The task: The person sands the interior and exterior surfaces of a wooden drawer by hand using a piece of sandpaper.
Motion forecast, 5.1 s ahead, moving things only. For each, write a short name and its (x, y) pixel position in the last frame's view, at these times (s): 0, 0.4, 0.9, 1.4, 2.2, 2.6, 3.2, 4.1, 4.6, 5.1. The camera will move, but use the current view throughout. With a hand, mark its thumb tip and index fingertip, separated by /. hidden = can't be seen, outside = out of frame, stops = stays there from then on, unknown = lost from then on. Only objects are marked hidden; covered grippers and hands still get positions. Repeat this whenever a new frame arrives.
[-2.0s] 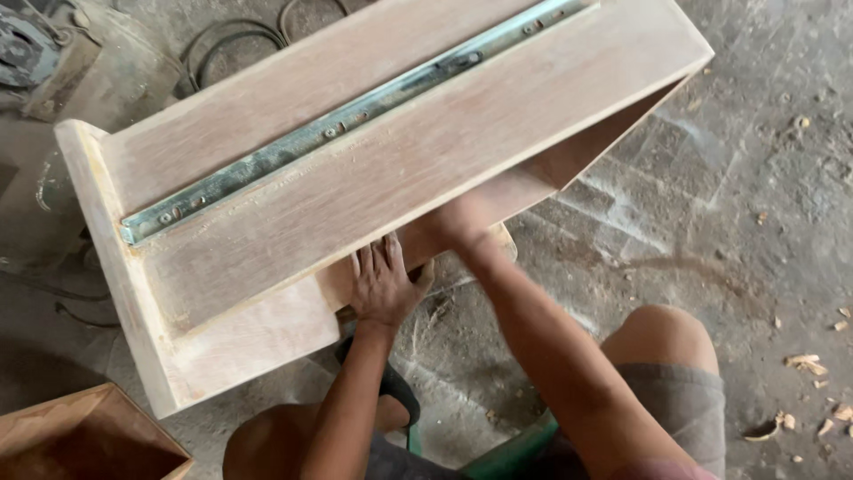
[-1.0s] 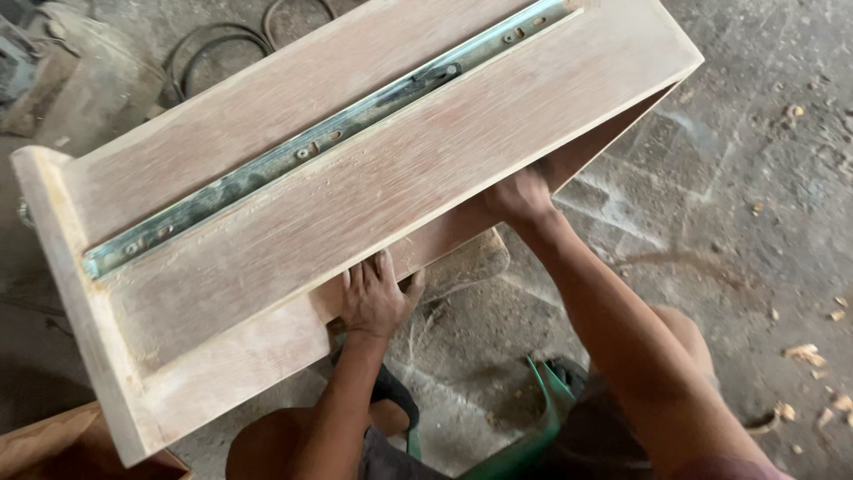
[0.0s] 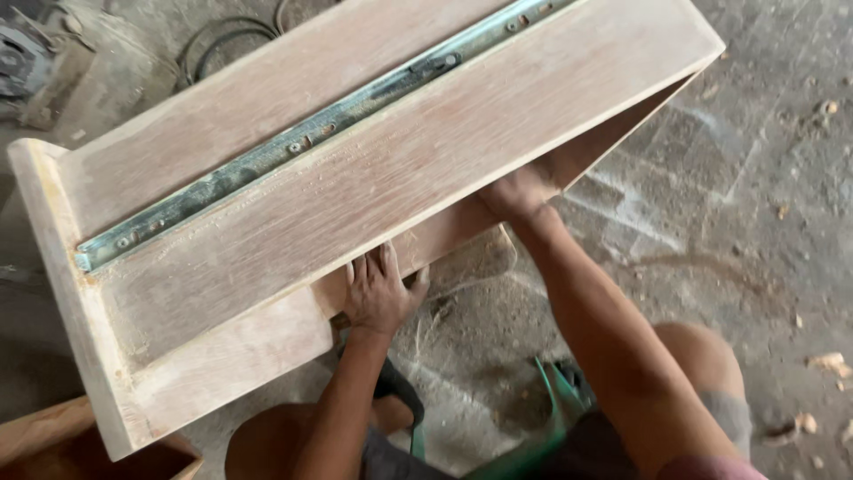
folded gray sandpaper: (513, 171) (500, 176) hidden hidden (536, 152) (536, 164) (531, 174) (536, 166) (530, 147) (542, 165)
right hand: (499, 156)/(506, 153) (473, 189)/(476, 183) (432, 232)/(407, 196) (484, 166)/(489, 145) (498, 169)/(507, 167) (529, 200)/(525, 173) (514, 191)/(500, 182) (531, 185)/(533, 164) (519, 163)/(516, 148) (538, 189)/(537, 169)

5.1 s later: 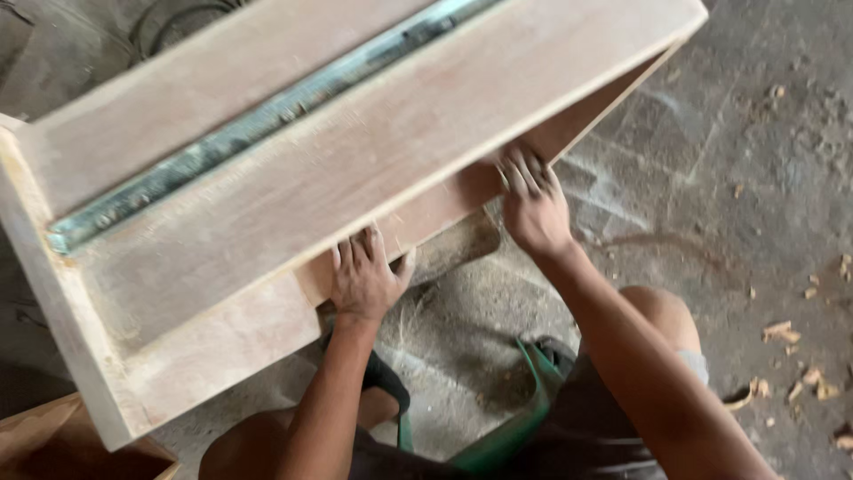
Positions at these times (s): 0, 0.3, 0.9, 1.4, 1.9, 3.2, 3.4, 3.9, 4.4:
right hand: (514, 183)/(513, 165) (511, 183)/(508, 162) (502, 176)/(504, 152) (443, 147)/(457, 126) (415, 181)/(410, 167) (435, 194)/(439, 188) (446, 183)/(446, 184) (464, 157)/(451, 118) (423, 157)/(431, 121)

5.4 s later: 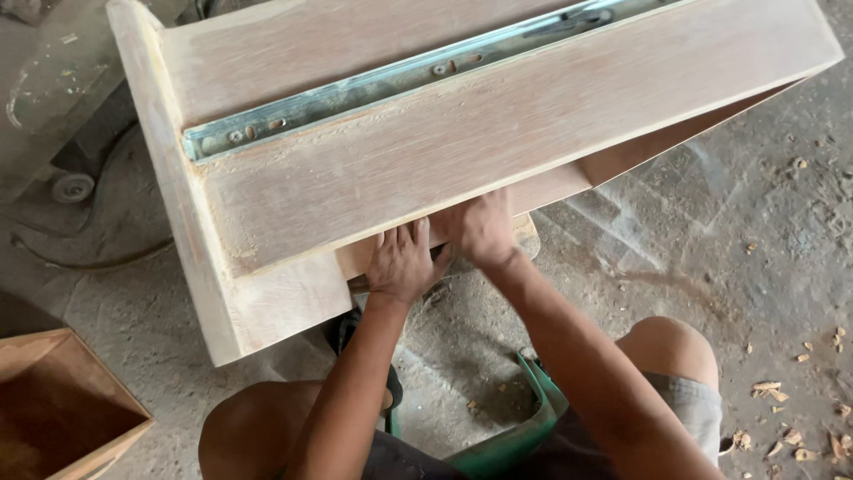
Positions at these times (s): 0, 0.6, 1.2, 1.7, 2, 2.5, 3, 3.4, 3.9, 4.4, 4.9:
right hand: (476, 191)/(482, 167) (466, 193)/(468, 176) (514, 152)/(519, 138) (500, 157)/(502, 154) (535, 147)/(542, 145) (554, 154)/(563, 147) (540, 135)/(548, 134) (562, 149)/(566, 153) (495, 142)/(504, 125) (484, 154)/(494, 129) (499, 151)/(511, 132)

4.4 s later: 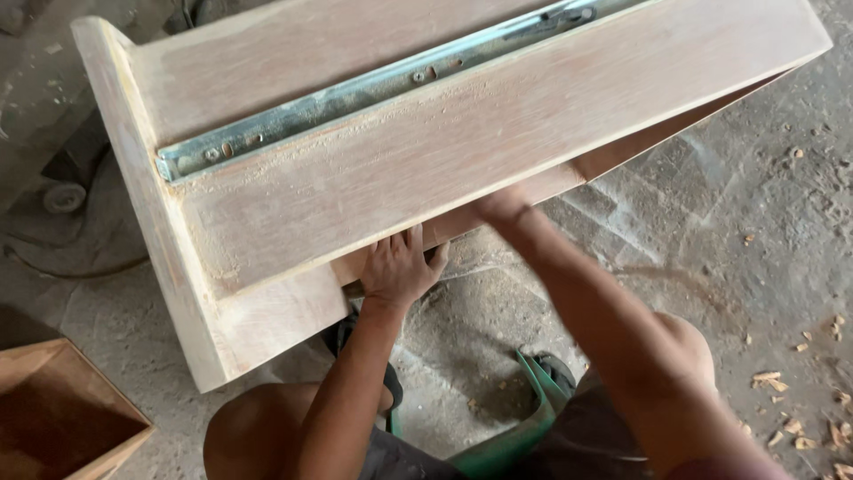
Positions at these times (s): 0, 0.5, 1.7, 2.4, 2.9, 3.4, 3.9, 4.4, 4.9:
folded gray sandpaper: hidden hidden hidden hidden hidden hidden (522, 136) (502, 162) (480, 191)
left hand: (447, 246)/(411, 208) (446, 246)/(411, 208) (446, 243)/(412, 207) (444, 245)/(410, 207) (444, 244)/(408, 208) (445, 239)/(409, 204) (434, 228)/(396, 185) (472, 460)/(457, 462) (358, 387)/(364, 371)
right hand: (478, 153)/(489, 127) (493, 150)/(505, 130) (526, 150)/(533, 142) (527, 133)/(541, 121) (531, 140)/(540, 120) (527, 132)/(541, 121) (521, 161)/(521, 156) (499, 282)/(489, 264) (466, 256)/(465, 241)

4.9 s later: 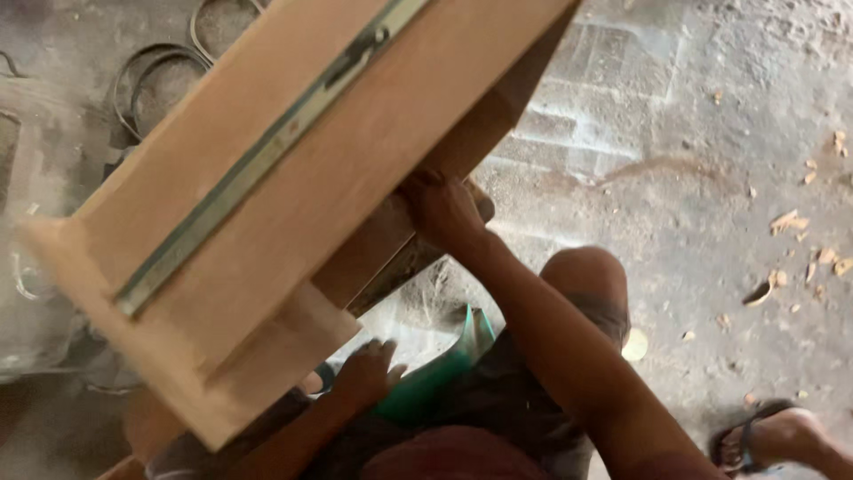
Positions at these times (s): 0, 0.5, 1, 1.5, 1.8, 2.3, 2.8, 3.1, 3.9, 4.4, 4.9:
folded gray sandpaper: (387, 143) (376, 178) (363, 181) (352, 185) (351, 186) (381, 194) (331, 255) (387, 239) (489, 248) (416, 283) (303, 307)
round metal can lid: (636, 345) (636, 345) (636, 345) (636, 345) (636, 345) (636, 345) (636, 345) (636, 345) (585, 299) (475, 341) (547, 261)
left hand: (398, 362)/(401, 349) (283, 286)/(280, 277) (278, 257)/(276, 259) (206, 259)/(217, 255) (134, 435)/(90, 383) (377, 251)/(330, 199) (363, 259)/(328, 229) (395, 253)/(373, 268) (490, 271)/(473, 235) (442, 347)/(433, 319) (314, 331)/(300, 301)
right hand: (405, 202)/(399, 190) (367, 191)/(359, 182) (358, 203)/(353, 190) (344, 215)/(338, 182) (346, 215)/(340, 184) (389, 218)/(376, 193) (348, 256)/(344, 241) (539, 281)/(549, 266) (588, 300)/(584, 303) (492, 314)/(487, 312) (582, 260)/(577, 260)

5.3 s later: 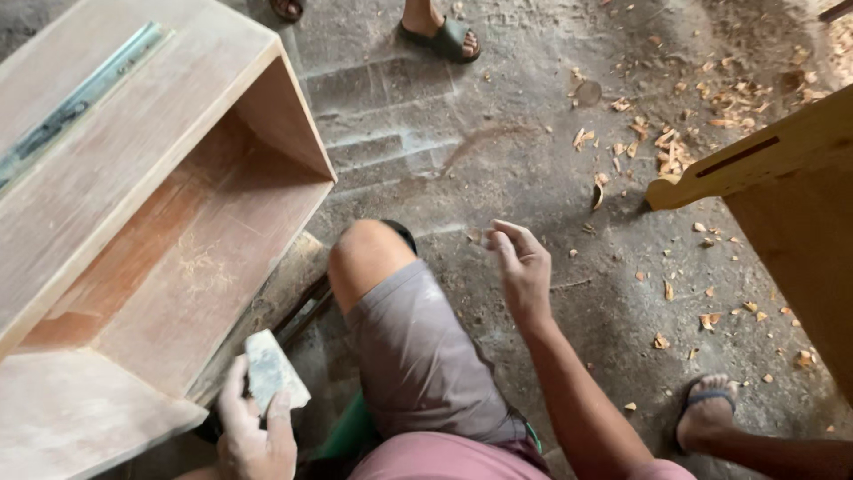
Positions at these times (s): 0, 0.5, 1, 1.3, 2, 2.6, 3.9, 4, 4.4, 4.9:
folded gray sandpaper: (273, 372) (291, 345) (357, 218) (291, 287) (326, 248) (296, 277) hidden hidden hidden hidden
left hand: (283, 392)/(241, 361) (277, 373)/(285, 350) (320, 319)/(260, 280) (328, 326)/(262, 278) (332, 324)/(267, 279) (331, 322)/(267, 278) (306, 296)/(277, 285) (299, 293)/(276, 283) (286, 290)/(263, 278) (273, 293)/(254, 283)
right hand: (496, 239)/(493, 226) (270, 361)/(270, 340) (343, 227)/(348, 229) (304, 289)/(291, 278) (317, 261)/(319, 245) (310, 267)/(303, 257) (292, 215)/(292, 207) (284, 218)/(287, 205) (279, 220)/(282, 187) (286, 238)/(292, 193)

